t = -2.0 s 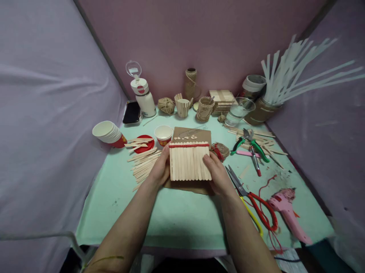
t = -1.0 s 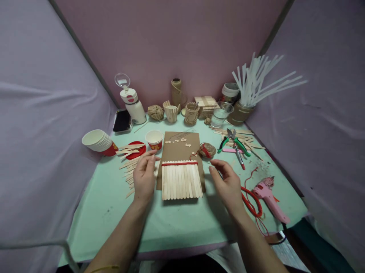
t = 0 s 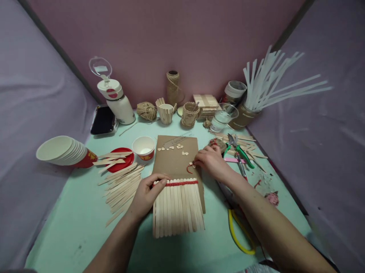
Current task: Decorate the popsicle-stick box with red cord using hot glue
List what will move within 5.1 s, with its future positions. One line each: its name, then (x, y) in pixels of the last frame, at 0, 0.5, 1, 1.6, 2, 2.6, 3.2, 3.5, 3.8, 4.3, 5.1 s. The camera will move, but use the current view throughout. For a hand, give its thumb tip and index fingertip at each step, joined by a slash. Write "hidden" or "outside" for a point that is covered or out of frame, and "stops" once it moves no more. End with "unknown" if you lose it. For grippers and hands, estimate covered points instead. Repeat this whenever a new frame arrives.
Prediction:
short red cord scrap: (189, 168) (234, 154) hidden hidden hidden hidden hidden hidden hidden hidden hidden
left hand: (166, 178)/(171, 182) (167, 178)/(171, 179) (168, 177)/(171, 177) (166, 177)/(170, 173) (158, 177)/(161, 172) (154, 170)/(160, 165) (150, 165)/(156, 162) (156, 170)/(155, 164) (145, 167)/(145, 161) (151, 168)/(154, 161) (158, 171)/(159, 163)
right hand: (195, 161)/(196, 165) (236, 152)/(234, 155) (220, 166)/(218, 164) (193, 162)/(192, 164) (184, 176)/(183, 177) (168, 174)/(165, 172) (156, 156)/(158, 153) (177, 144)/(177, 142) (200, 144)/(197, 142) (170, 158)/(166, 157) (204, 139)/(206, 138)

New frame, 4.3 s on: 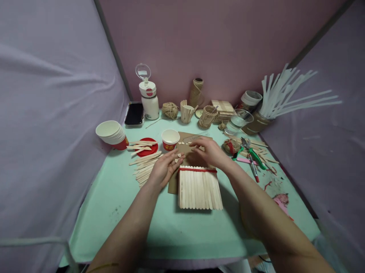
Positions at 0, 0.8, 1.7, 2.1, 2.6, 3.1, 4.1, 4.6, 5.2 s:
pink hot glue gun: (282, 206) (282, 206) (282, 206) (282, 206) (282, 206) (282, 206) (282, 206) (270, 203) (246, 198)
small wooden decoration piece: hidden hidden hidden hidden hidden (220, 210) (196, 190) (186, 180) (180, 172)
left hand: (177, 155)/(179, 150) (182, 157)/(182, 152) (202, 147)/(200, 146) (195, 156)/(197, 155) (196, 170)/(195, 177) (219, 209)/(211, 203) (200, 192)/(192, 184) (189, 183)/(185, 177) (179, 172)/(181, 171)
right hand: (193, 148)/(189, 147) (225, 133)/(227, 133) (242, 130)/(241, 131) (257, 163)/(255, 159) (240, 196)/(236, 191) (223, 214)/(221, 211) (285, 217)/(290, 211) unknown

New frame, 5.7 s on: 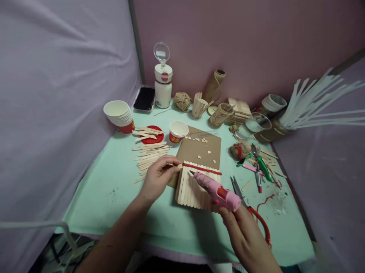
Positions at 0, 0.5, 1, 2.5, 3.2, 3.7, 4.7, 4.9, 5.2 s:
pink hot glue gun: (218, 193) (212, 189) (211, 187) hidden (238, 205) (239, 205) (248, 211) (249, 213) (256, 222)
small wooden decoration piece: (180, 166) (180, 167) (181, 168) (188, 169) stops
left hand: (179, 166)/(181, 164) (178, 167)/(181, 166) (178, 167)/(182, 166) (188, 170)/(190, 166) (183, 179)/(189, 171) (185, 180)/(192, 169) (189, 185)/(191, 170) (186, 183)/(189, 165) (185, 181)/(189, 168)
right hand: (221, 205)/(211, 187) (216, 200)/(208, 182) (215, 199)/(206, 184) unknown

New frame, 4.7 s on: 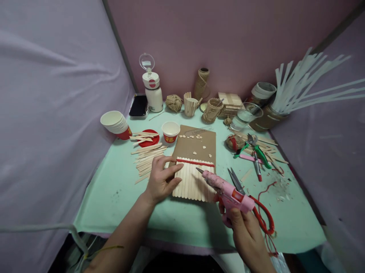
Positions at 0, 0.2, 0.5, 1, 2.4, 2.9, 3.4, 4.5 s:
pink hot glue gun: (229, 194) (232, 196) (237, 201) (251, 209) hidden (281, 198) (282, 201) hidden
left hand: (180, 179)/(183, 165) (177, 177)/(180, 161) (176, 175)/(181, 164) (182, 165)/(183, 161) (181, 164)/(185, 164) (177, 169)/(183, 167) (179, 172)/(185, 167) (186, 203)/(178, 154)
right hand: (229, 206)/(221, 204) (231, 208)/(221, 203) (235, 215)/(223, 206) (250, 223)/(229, 208) unknown

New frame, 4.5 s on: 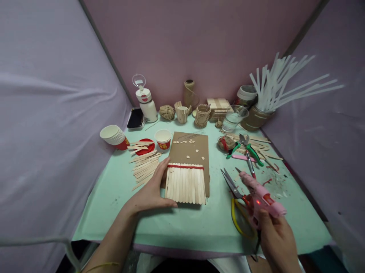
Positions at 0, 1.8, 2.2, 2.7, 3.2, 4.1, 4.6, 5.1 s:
pink hot glue gun: hidden (246, 202) (246, 202) (246, 201) (248, 201) (239, 200) hidden hidden
small wooden decoration piece: hidden hidden hidden hidden hidden (180, 149) (174, 152) (204, 171)
left hand: (177, 205)/(169, 158) (192, 143)/(190, 138) unknown

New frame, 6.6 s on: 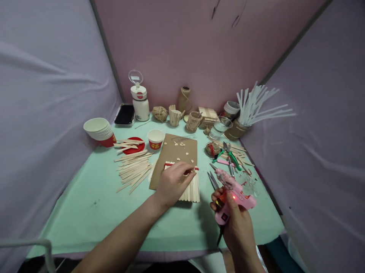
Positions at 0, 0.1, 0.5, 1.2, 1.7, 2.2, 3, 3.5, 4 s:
pink hot glue gun: (233, 192) (234, 193) (232, 194) (230, 205) (229, 204) (230, 197) (229, 184) (240, 196) (227, 208)
small wooden decoration piece: (193, 170) (193, 170) (193, 169) (191, 170) (190, 170) (195, 173) (208, 188) (193, 175) (184, 175)
left hand: (195, 172)/(197, 170) (194, 171)/(195, 170) (193, 171)/(194, 170) (192, 171)/(190, 168) (194, 171)/(189, 169) (198, 170)/(194, 167) (209, 191)/(212, 186) (196, 178)/(193, 174) (186, 177)/(185, 173)
right hand: (227, 190)/(220, 189) (227, 191)/(221, 189) (228, 193)/(218, 192) (225, 210)/(210, 212) (224, 210)/(210, 211) (215, 196)/(210, 196) (211, 186)/(211, 186) (228, 194)/(218, 195) (225, 213)/(208, 205)

